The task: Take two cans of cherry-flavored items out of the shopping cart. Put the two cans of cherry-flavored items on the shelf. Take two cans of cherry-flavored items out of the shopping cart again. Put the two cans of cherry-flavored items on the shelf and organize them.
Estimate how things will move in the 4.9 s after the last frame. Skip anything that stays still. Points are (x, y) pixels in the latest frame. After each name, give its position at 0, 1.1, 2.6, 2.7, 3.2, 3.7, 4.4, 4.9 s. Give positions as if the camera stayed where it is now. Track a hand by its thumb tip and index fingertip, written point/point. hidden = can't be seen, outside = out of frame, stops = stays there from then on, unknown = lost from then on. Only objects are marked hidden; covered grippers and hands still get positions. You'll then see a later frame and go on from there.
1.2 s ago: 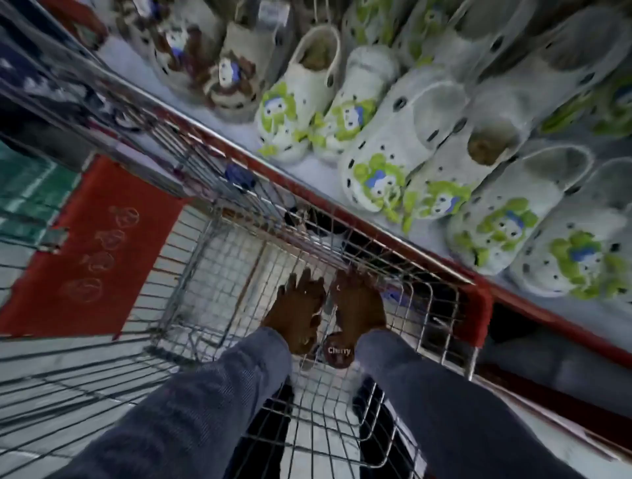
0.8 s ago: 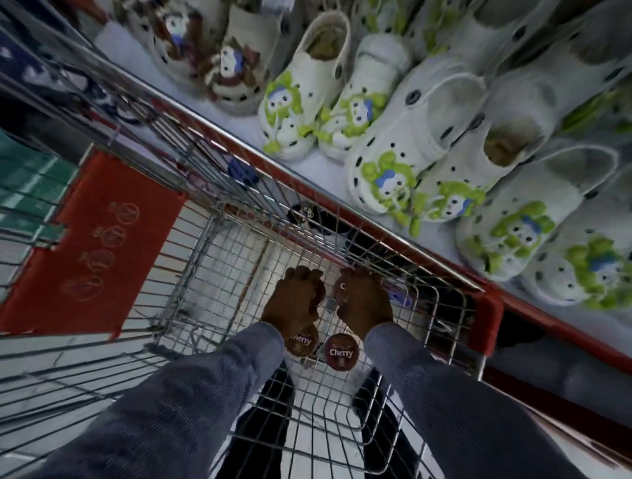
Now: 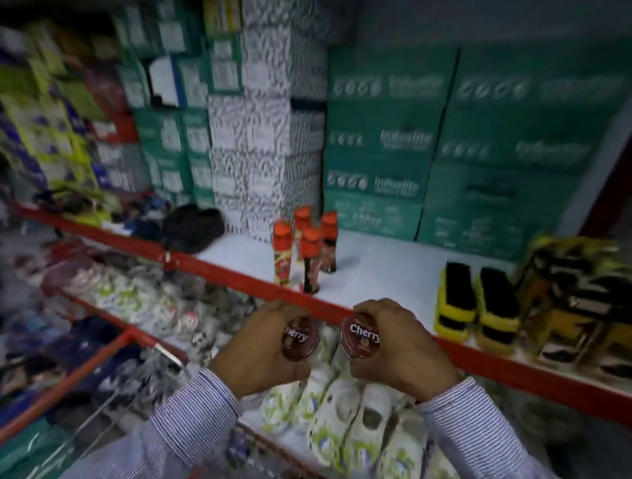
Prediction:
round Cherry polish tin: (299, 338) (365, 268) hidden hidden (362, 269) stops
round Cherry polish tin: (361, 335) (393, 275) hidden hidden (399, 275) (399, 275) (399, 275) (392, 274)
round Cherry polish tin: hidden hidden outside outside outside (345, 302) (356, 292) (355, 296)
round Cherry polish tin: hidden hidden outside outside (334, 470) (396, 308) (390, 303) (391, 305)
left hand: (310, 368)/(316, 310) (367, 286)/(365, 253) outside outside outside/(291, 459) (355, 329)/(351, 276) (367, 297)/(357, 271) (373, 271)/(375, 269)
right hand: (348, 368)/(351, 304) (385, 288)/(398, 255) outside outside outside/(335, 456) (377, 331)/(399, 290) (379, 297)/(408, 281) (390, 276)/(384, 277)

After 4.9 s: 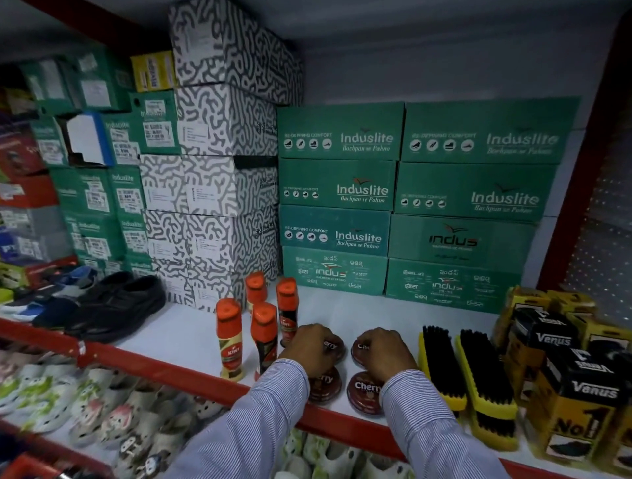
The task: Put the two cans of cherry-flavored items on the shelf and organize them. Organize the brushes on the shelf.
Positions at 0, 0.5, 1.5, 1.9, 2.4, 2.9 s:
stack of yellow and black shoe brushes: (441, 367) (441, 367) (441, 367) (441, 367) (445, 381) (452, 384)
stack of yellow and black shoe brushes: (486, 383) (486, 383) (486, 383) (486, 383) (487, 385) (513, 401)
left hand: (341, 349)/(343, 344) (342, 349)/(346, 342) (331, 397)/(340, 376) (334, 390)/(339, 364) (455, 401)/(464, 369) (466, 378)/(479, 349)
right hand: (362, 354)/(355, 355) (361, 355)/(355, 352) (351, 400)/(346, 383) (385, 382)/(381, 354) (488, 390)/(465, 351) (535, 371)/(502, 317)

